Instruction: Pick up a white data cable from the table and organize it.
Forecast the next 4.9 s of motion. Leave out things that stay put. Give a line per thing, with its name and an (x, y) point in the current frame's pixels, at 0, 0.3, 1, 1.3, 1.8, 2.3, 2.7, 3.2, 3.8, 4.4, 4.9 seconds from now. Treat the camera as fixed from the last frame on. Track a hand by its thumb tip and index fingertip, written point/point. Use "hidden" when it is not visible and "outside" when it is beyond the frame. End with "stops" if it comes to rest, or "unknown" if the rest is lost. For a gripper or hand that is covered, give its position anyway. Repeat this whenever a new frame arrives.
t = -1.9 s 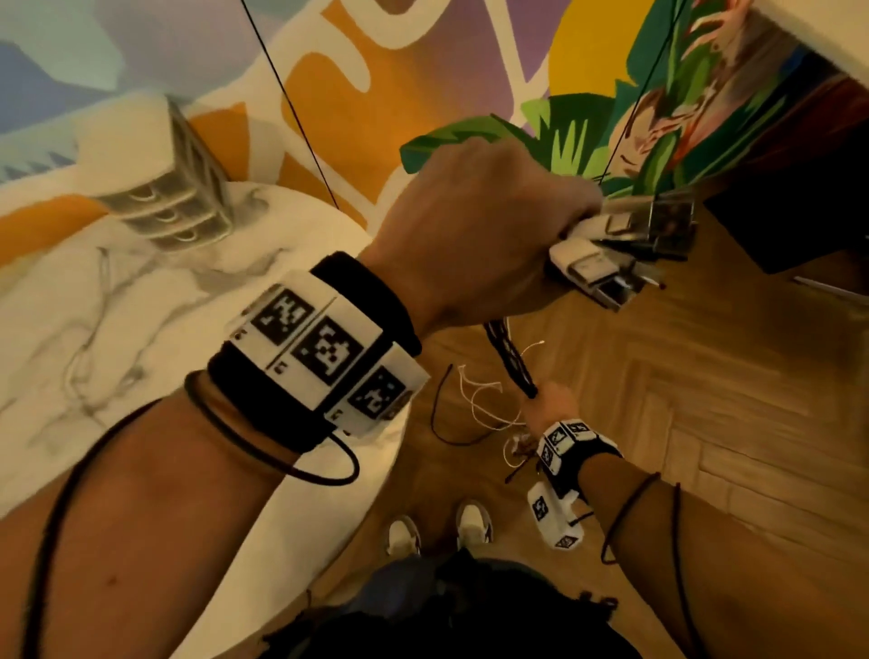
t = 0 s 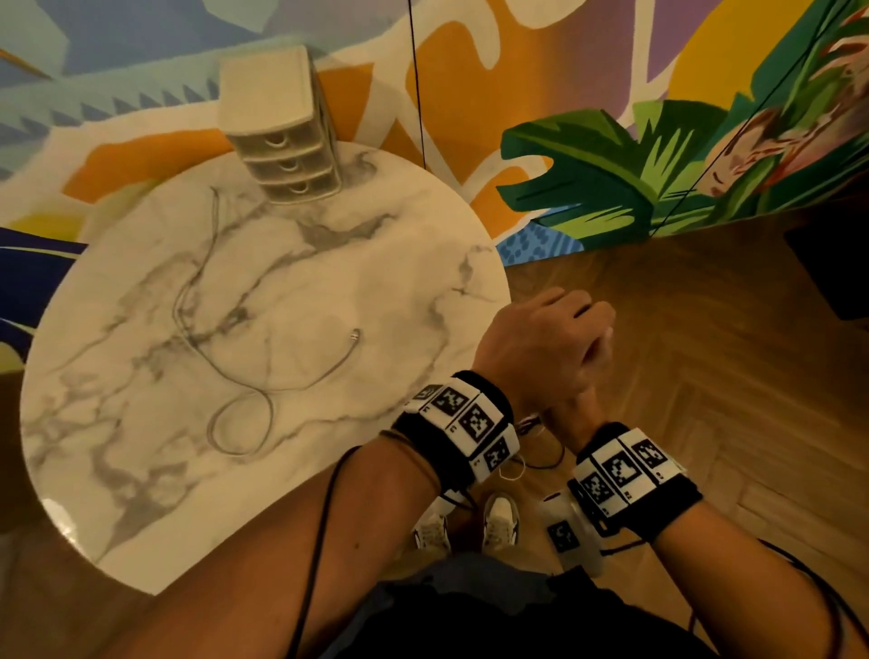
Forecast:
bundle of black and white cables: (540, 414) (545, 364) (500, 365) (505, 369) (507, 383) (548, 369) (549, 363) (568, 351) (587, 362) (646, 378) (759, 405)
white data cable: (224, 374) (224, 374) (328, 356) (340, 363) (326, 369) (392, 372) (375, 384) (406, 304) (374, 382) (556, 122) (672, 111)
left hand: (597, 332)/(589, 333) (503, 296)/(494, 285) (461, 384)/(464, 377) (459, 348)/(453, 354) (496, 373)/(512, 379) (466, 444)/(467, 433) (473, 383)/(473, 384) (326, 278)/(324, 283) (301, 426)/(302, 409) (499, 194)/(505, 212) (697, 132)/(685, 161)
right hand: (518, 334)/(518, 323) (514, 340)/(499, 351) (466, 348)/(453, 380) (471, 353)/(466, 374) (452, 391)/(450, 409) (551, 319)/(532, 348) (540, 308)/(546, 353) (548, 288)/(552, 316) (568, 306)/(566, 326) (660, 298)/(659, 302) (791, 309)/(785, 324)

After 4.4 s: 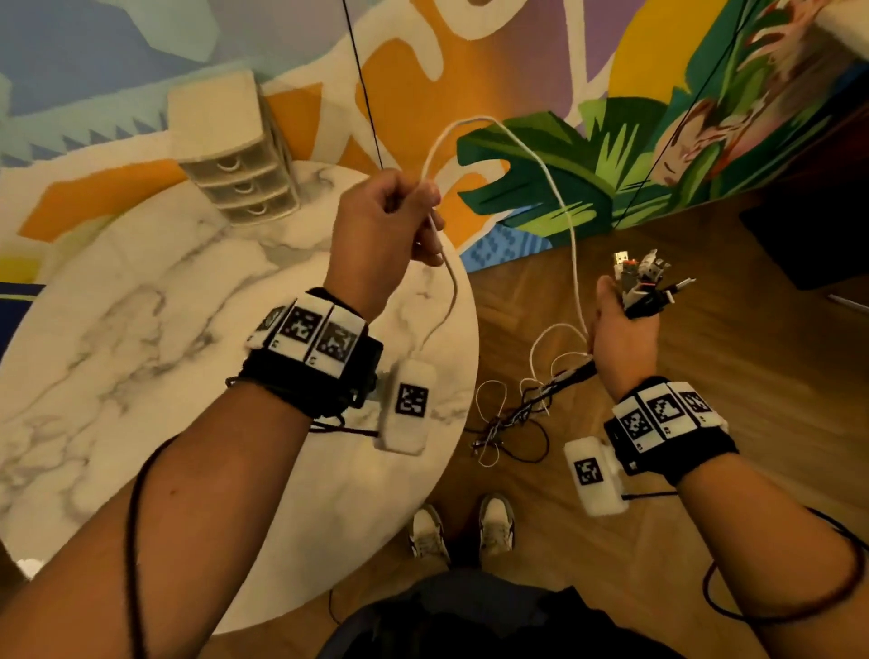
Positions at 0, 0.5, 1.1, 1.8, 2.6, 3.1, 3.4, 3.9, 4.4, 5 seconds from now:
bundle of black and white cables: (597, 357) (702, 372) (702, 365) (794, 231) (555, 219) (621, 240) (639, 220) (611, 108) (561, 85) (613, 211)
white data cable: (496, 125) (628, 107) (604, 229) hidden hidden hidden hidden hidden hidden hidden
left hand: (431, 194)/(438, 210) (589, 119)/(584, 146) (560, 322)/(557, 326) (772, 268)/(794, 242) (689, 99)/(648, 124) (651, 237)/(593, 263) (697, 216)/(606, 244) (682, 83)/(648, 117) (655, 35)/(607, 40) (659, 207)/(642, 197)
right hand: (601, 280)/(601, 284) (720, 279)/(716, 293) (717, 277)/(710, 293) (766, 164)/(749, 216) (560, 371)/(571, 384) (586, 264)/(593, 284) (605, 233)/(589, 242) (556, 344)/(567, 364) (581, 372)/(585, 384) (611, 280)/(609, 237)

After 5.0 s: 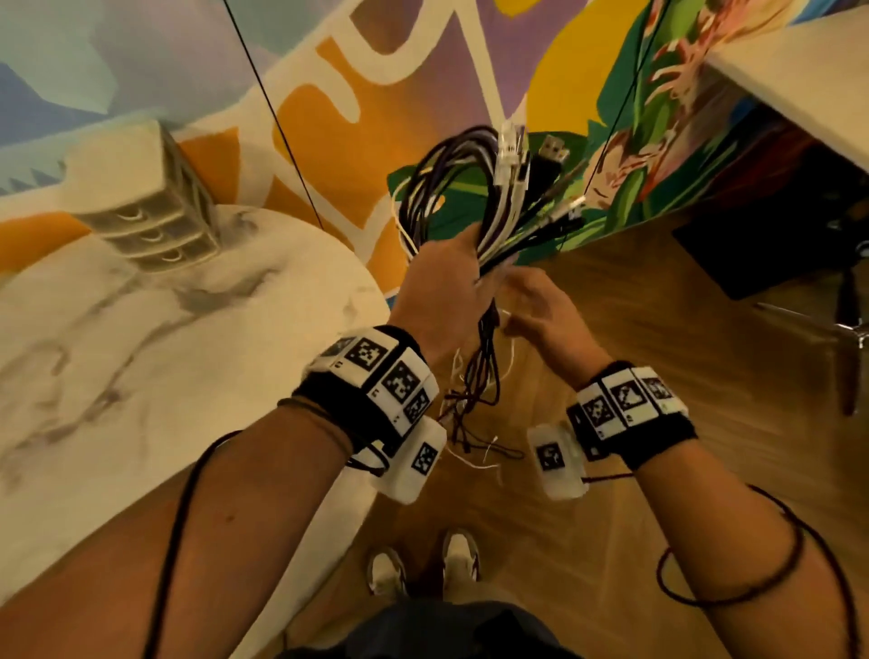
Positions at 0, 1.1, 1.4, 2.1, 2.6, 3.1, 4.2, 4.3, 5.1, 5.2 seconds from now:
bundle of black and white cables: (478, 251) (481, 241) (435, 255) (331, 334) (298, 317) (321, 355) (307, 357) (306, 359) (301, 368) (299, 368)
left hand: (516, 247)/(505, 236) (512, 208)/(515, 258) (467, 191)/(465, 231) (370, 281)/(367, 279) (337, 289)/(332, 282) (362, 310)/(364, 290) (343, 302)/(334, 300) (344, 303)/(335, 297) (342, 315)/(323, 310) (341, 316)/(325, 314)
right hand: (495, 316)/(489, 274) (448, 317)/(449, 312) (433, 319)/(465, 343) (240, 195)/(254, 229) (193, 161)/(206, 174) (190, 219)/(201, 272) (274, 275)/(284, 257) (268, 271)/(271, 252) (269, 280)/(279, 278) (270, 282)/(273, 280)

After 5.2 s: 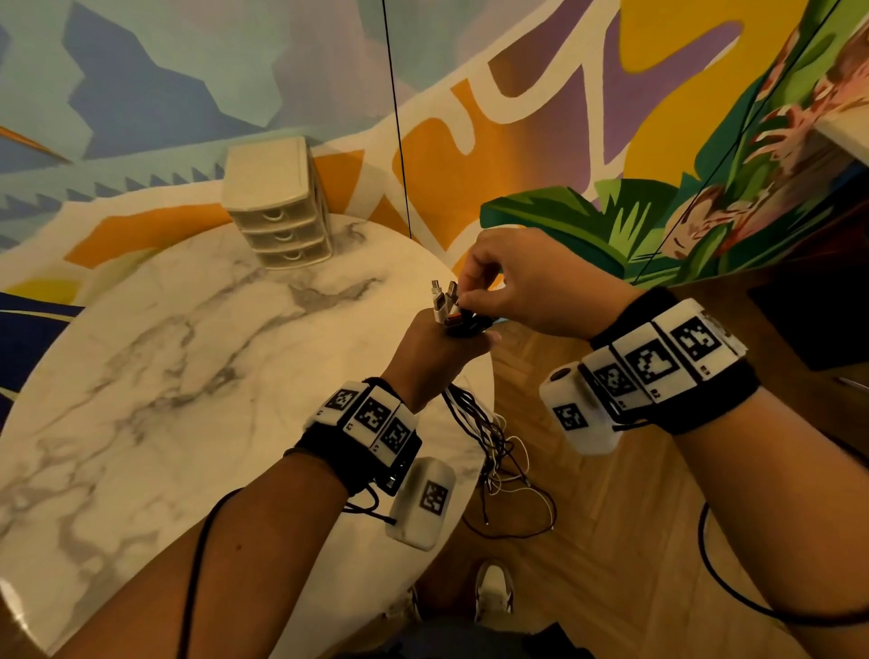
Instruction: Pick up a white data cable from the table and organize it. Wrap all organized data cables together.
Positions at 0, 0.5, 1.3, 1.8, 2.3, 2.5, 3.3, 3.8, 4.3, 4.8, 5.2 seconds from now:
bundle of black and white cables: (459, 378) (459, 372) (448, 381) (455, 371) (465, 373) (465, 340) (477, 283) (413, 290) (426, 346) (436, 315) (442, 338)
left hand: (492, 336)/(485, 332) (482, 323)/(479, 324) (473, 333)/(466, 335) (484, 333)/(481, 329) (497, 325)/(499, 320) (492, 275)/(482, 287) (476, 204)/(475, 255) (341, 188)/(346, 228) (397, 437)/(393, 432) (417, 330)/(438, 280) (395, 325)/(389, 322)
right hand: (452, 298)/(458, 297) (448, 297)/(449, 279) (437, 317)/(439, 310) (447, 261)/(448, 276) (435, 247)/(414, 278) (457, 331)/(443, 322) (483, 334)/(485, 325) (460, 322)/(479, 361) (446, 323)/(477, 358) (463, 293)/(487, 340) (462, 335)/(448, 357)

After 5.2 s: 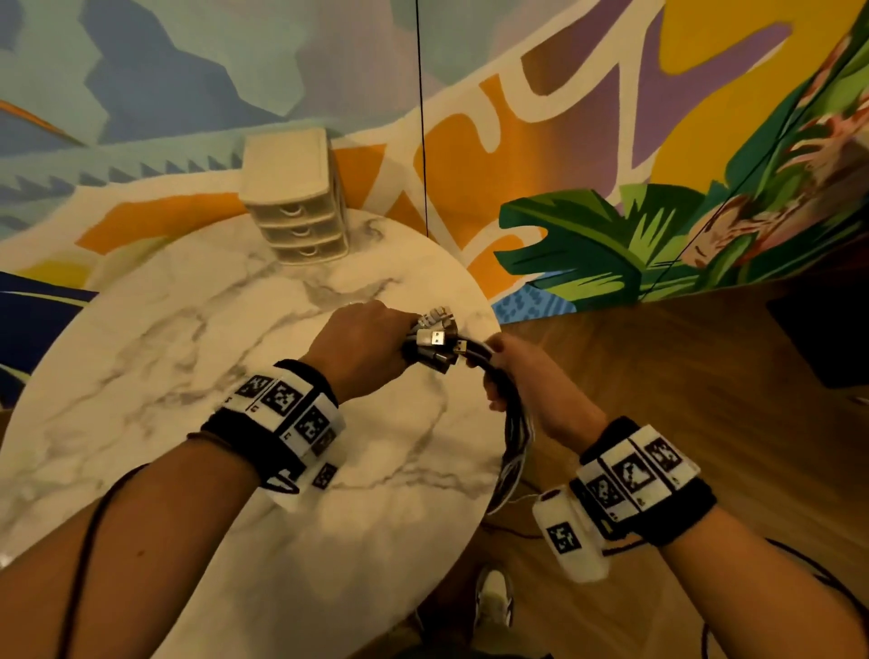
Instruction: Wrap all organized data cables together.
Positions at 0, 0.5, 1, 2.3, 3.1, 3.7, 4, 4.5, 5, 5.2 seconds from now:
bundle of black and white cables: (468, 353) (457, 367) (433, 351) (387, 293) (391, 330) (367, 344) (367, 346) (432, 326) (402, 313) (357, 316)
left hand: (420, 337)/(413, 333) (479, 405)/(459, 404) (460, 328)/(462, 334) (380, 231)/(377, 299) (424, 258)/(370, 308) (393, 263)/(368, 290) (389, 258)/(365, 292) (445, 253)/(427, 304) (393, 230)/(402, 285) (319, 243)/(340, 295)
right hand: (491, 353)/(475, 375) (477, 337)/(514, 355) (403, 385)/(448, 387) (397, 380)/(424, 387) (518, 414)/(526, 415) (551, 440)/(565, 441) (574, 437)/(580, 426) (499, 370)/(500, 349) (401, 374)/(413, 352) (402, 378)/(422, 389)

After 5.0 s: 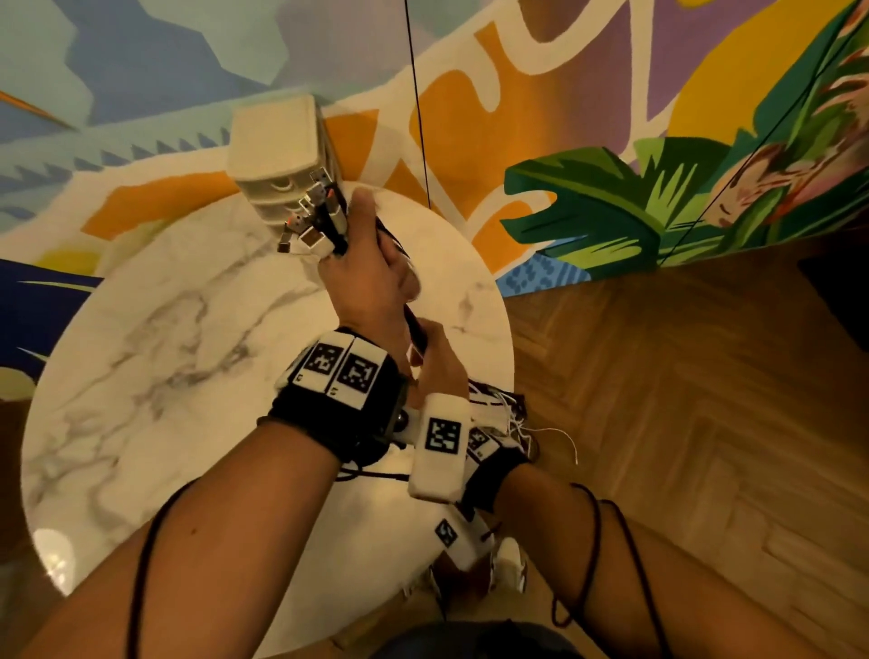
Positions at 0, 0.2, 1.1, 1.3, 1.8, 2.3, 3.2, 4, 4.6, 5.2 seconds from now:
bundle of black and white cables: (387, 285) (339, 290) (401, 445) (388, 412) (391, 398) (364, 347) (347, 306) (381, 392) (356, 334) (407, 373)
left hand: (367, 196)/(379, 255) (292, 215)/(317, 269) (387, 505)/(365, 498) (359, 467)/(345, 463) (380, 435)/(376, 426) (372, 373)/(368, 379) (381, 292)/(383, 264) (385, 414)/(355, 416) (360, 309)/(359, 331) (424, 410)/(429, 391)
right hand: (392, 349)/(405, 326) (391, 353)/(414, 363) (395, 374)/(434, 405) (393, 360)/(431, 400) (394, 349)/(436, 382) (385, 310)/(399, 356) (343, 398)/(365, 432) (465, 372)/(485, 376) (355, 446)/(349, 392) (448, 365)/(466, 370)

